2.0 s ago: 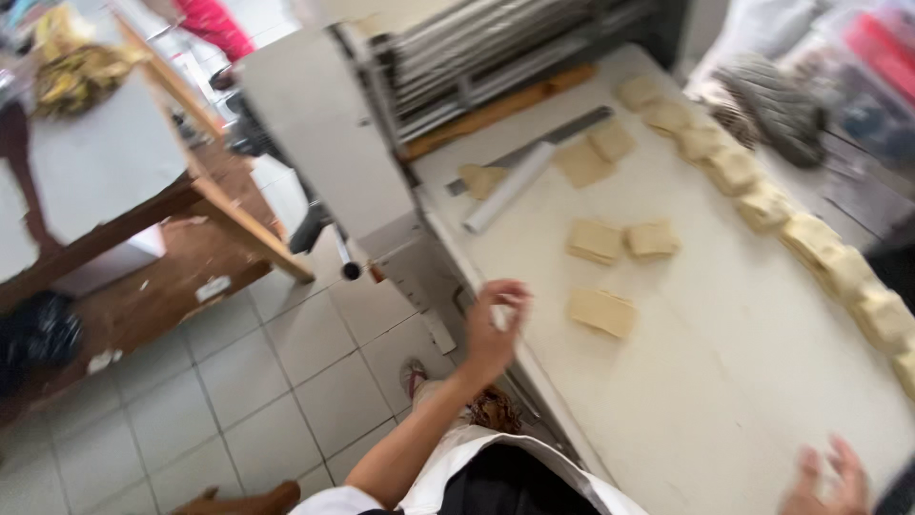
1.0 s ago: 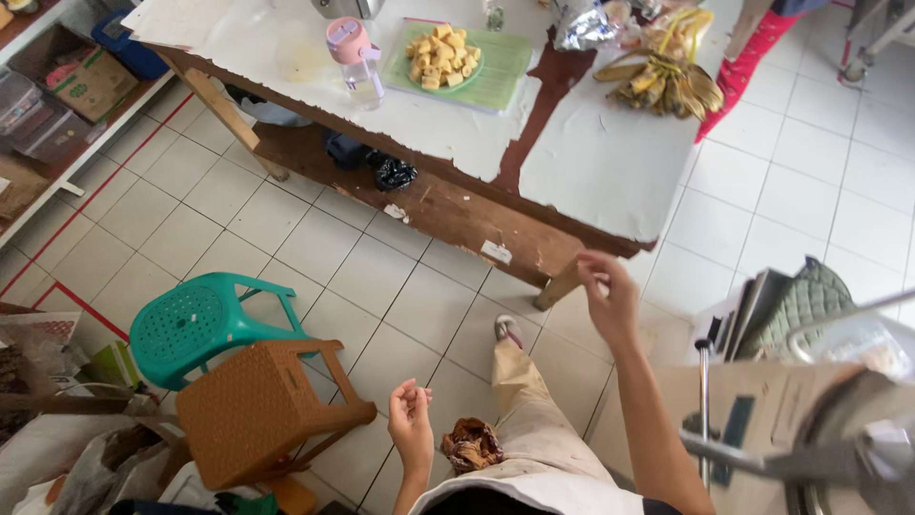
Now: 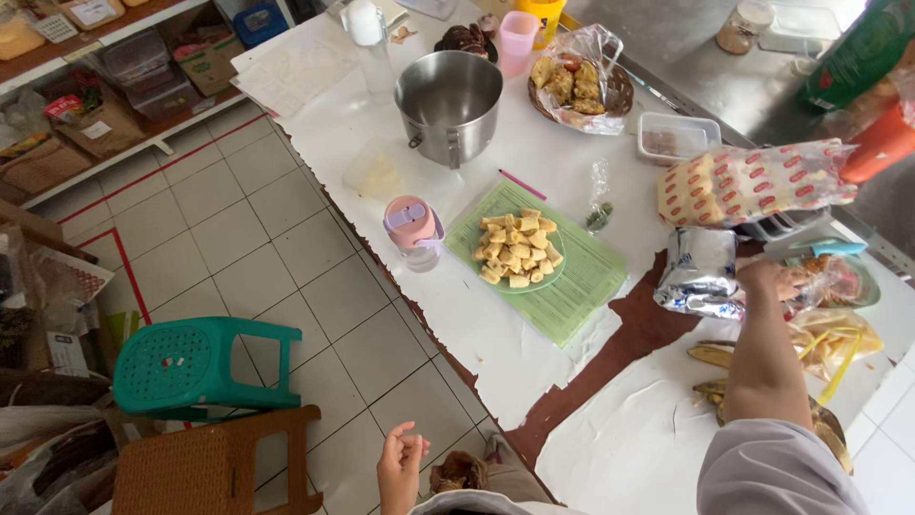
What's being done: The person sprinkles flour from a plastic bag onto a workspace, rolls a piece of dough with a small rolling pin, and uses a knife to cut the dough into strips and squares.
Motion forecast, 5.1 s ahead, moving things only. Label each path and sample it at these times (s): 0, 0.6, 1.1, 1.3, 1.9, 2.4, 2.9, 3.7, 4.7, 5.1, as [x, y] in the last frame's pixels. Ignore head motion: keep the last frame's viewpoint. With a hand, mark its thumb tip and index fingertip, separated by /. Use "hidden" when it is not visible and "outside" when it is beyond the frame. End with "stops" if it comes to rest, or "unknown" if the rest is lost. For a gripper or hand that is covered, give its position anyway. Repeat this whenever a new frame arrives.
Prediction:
clear plastic bag with pink print: [812, 283] [745, 218] [647, 368] [643, 486] outside outside outside outside outside outside
large piece of dough: hidden [738, 210] [642, 354] [647, 470] outside outside outside outside outside outside
left hand: [416, 439]/[413, 427] [418, 410]/[413, 397] [579, 427]/[592, 351] [635, 496]/[668, 464] outside outside outside outside outside outside
right hand: [737, 252]/[782, 251] [763, 191]/[764, 190] [707, 349]/[696, 347] [710, 505]/[701, 490] outside outside outside outside outside outside

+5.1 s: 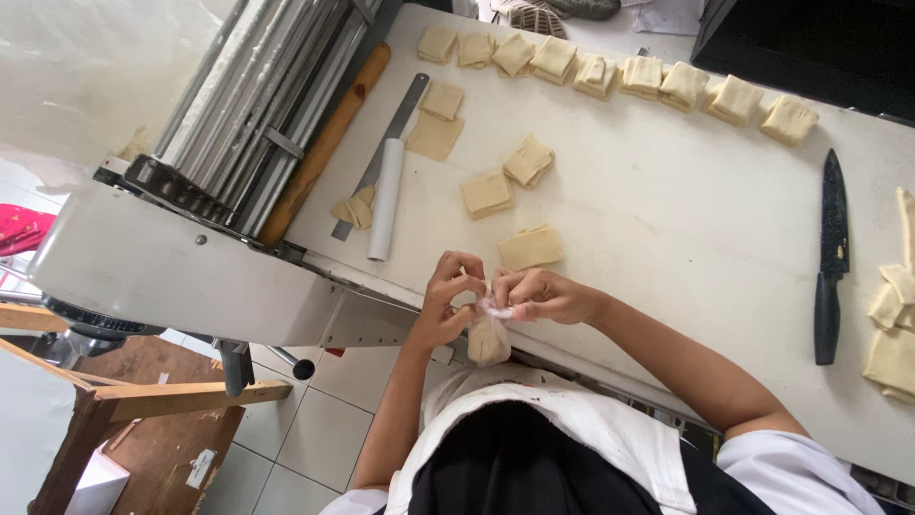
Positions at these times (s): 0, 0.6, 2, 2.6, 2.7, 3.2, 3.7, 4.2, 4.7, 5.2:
clear plastic bag with pink print: [489, 329] [489, 257] [406, 232] [391, 242] [401, 265] [403, 273] [416, 299] [445, 300] [444, 330] [434, 357]
large piece of dough: [488, 343] [501, 304] [413, 275] [404, 259] [407, 271] [408, 275] [417, 283] [444, 290] [440, 323] [433, 361]
left hand: [472, 311]/[477, 297] [475, 304]/[459, 292] [368, 235]/[388, 236] [344, 210]/[356, 218] [323, 228]/[333, 229] [335, 267]/[336, 259] [371, 299]/[376, 286] [400, 303]/[408, 291] [386, 344]/[395, 324] [372, 372]/[392, 343]
right hand: [514, 318]/[537, 322] [474, 256]/[472, 257] [417, 189]/[418, 177] [425, 282]/[441, 288] [455, 315]/[456, 312] [445, 235]/[452, 235] [448, 284]/[448, 273] [474, 262]/[467, 271] [471, 287]/[462, 294] [441, 304]/[432, 318]

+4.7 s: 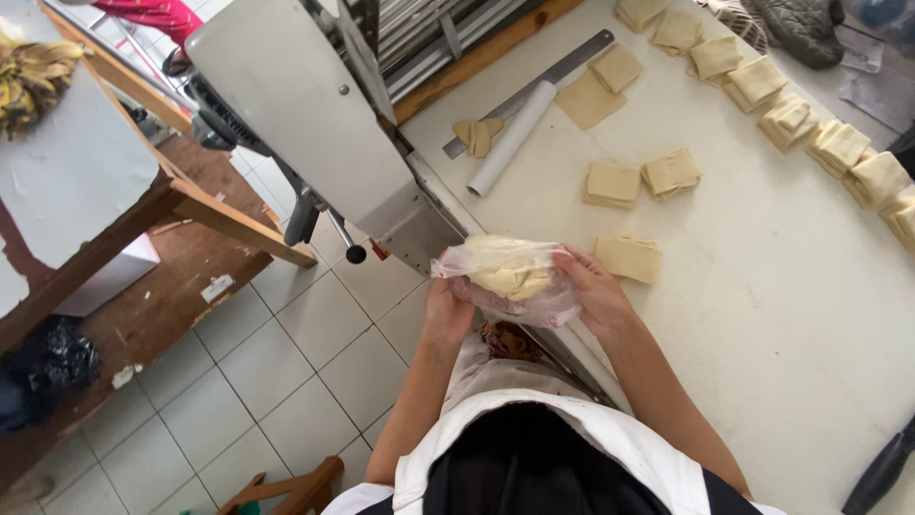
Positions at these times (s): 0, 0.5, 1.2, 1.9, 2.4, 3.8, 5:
clear plastic bag with pink print: [508, 279] [489, 297] [298, 258] [294, 224] [297, 227] [557, 221] [812, 227]
large piece of dough: [508, 270] [486, 301] [302, 252] [299, 220] [302, 222] [579, 226] [816, 280]
left hand: [447, 262]/[464, 248] [427, 279]/[459, 263] [243, 265]/[267, 229] [244, 238]/[268, 202] [248, 239]/[274, 204] [512, 185]/[562, 195] [785, 274]/[821, 247]
right hand: [559, 255]/[545, 256] [523, 254]/[506, 262] outside outside [376, 2]/[370, 5] [892, 20]/[870, 17] [892, 289]/[882, 280]

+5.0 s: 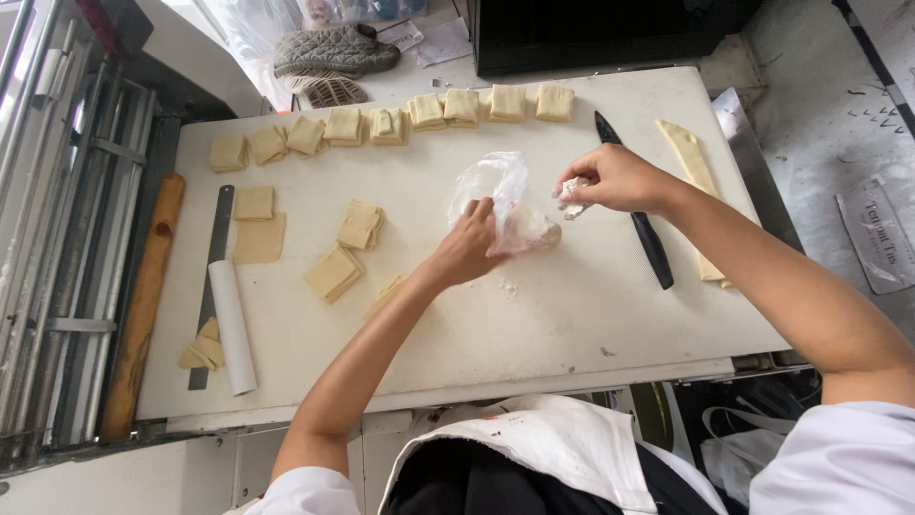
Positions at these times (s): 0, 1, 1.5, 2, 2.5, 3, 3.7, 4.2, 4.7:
clear plastic bag with pink print: [496, 203] [511, 120] [430, 108] [419, 121] [423, 145] [407, 150] outside outside outside
large piece of dough: [532, 230] [521, 219] [499, 226] [525, 247] [522, 256] [530, 210] [485, 231] hidden hidden
left hand: [516, 241]/[513, 210] [493, 76]/[514, 78] [392, 62]/[410, 61] [386, 84]/[397, 90] [395, 105]/[400, 116] [380, 117]/[392, 119] outside outside outside
right hand: [565, 200]/[559, 195] [560, 181]/[554, 173] [499, 210]/[490, 208] [538, 188]/[530, 179] [527, 278]/[495, 233] [526, 226]/[520, 189] [468, 262]/[465, 214] unknown

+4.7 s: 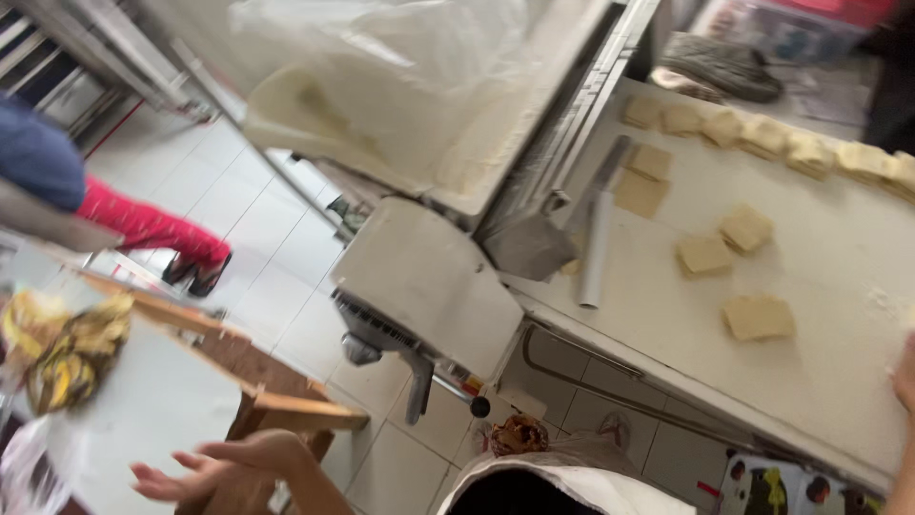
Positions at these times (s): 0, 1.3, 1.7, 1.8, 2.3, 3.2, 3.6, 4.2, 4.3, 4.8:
small white rolling pin: [596, 249] outside [914, 332] outside outside outside outside outside outside outside
left hand: [196, 445]/[144, 481] outside outside outside outside outside outside outside outside outside/[913, 330]
right hand: [847, 336]/[882, 318] outside outside outside outside outside outside outside outside outside

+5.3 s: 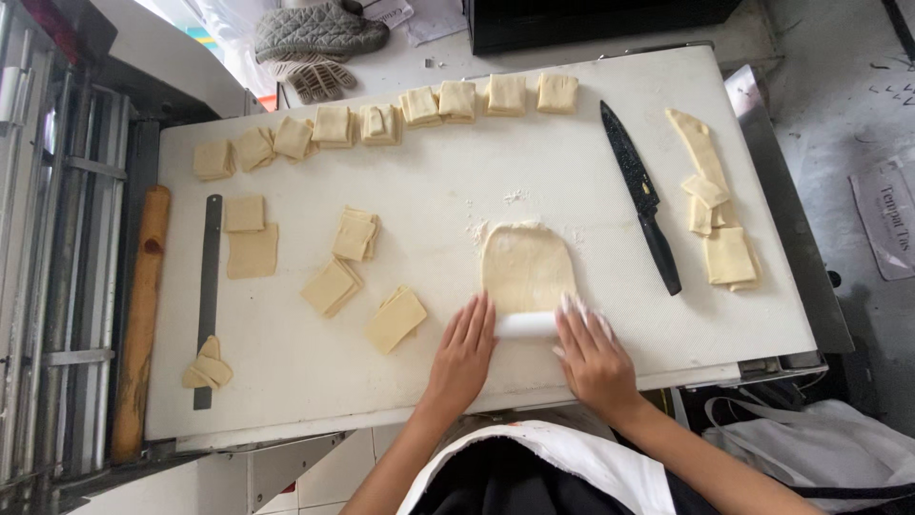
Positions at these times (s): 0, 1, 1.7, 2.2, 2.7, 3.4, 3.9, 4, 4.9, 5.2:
large piece of dough: [526, 269] [563, 271] [519, 225] [519, 225] [519, 225] [519, 225] [522, 244] [523, 253] [516, 237] [516, 237]
small white rolling pin: [525, 325] [667, 201] [527, 236] [517, 205] [516, 239] [531, 287] [628, 241] [654, 251] [623, 217] [512, 241]
left hand: [494, 340]/[490, 300] [565, 247]/[556, 227] [522, 233]/[492, 198] [501, 191]/[477, 163] [503, 239]/[478, 211] [513, 300]/[499, 264] [525, 197]/[512, 172] [532, 207]/[502, 187] [447, 224]/[406, 208] [499, 227]/[485, 188]
right hand: [560, 350]/[563, 311] [656, 255]/[669, 236] [538, 240]/[529, 203] [527, 186]/[518, 151] [536, 227]/[528, 197] [576, 291]/[568, 259] [622, 272]/[639, 264] [635, 274]/[656, 268] [616, 245]/[639, 226] [521, 251]/[522, 219]

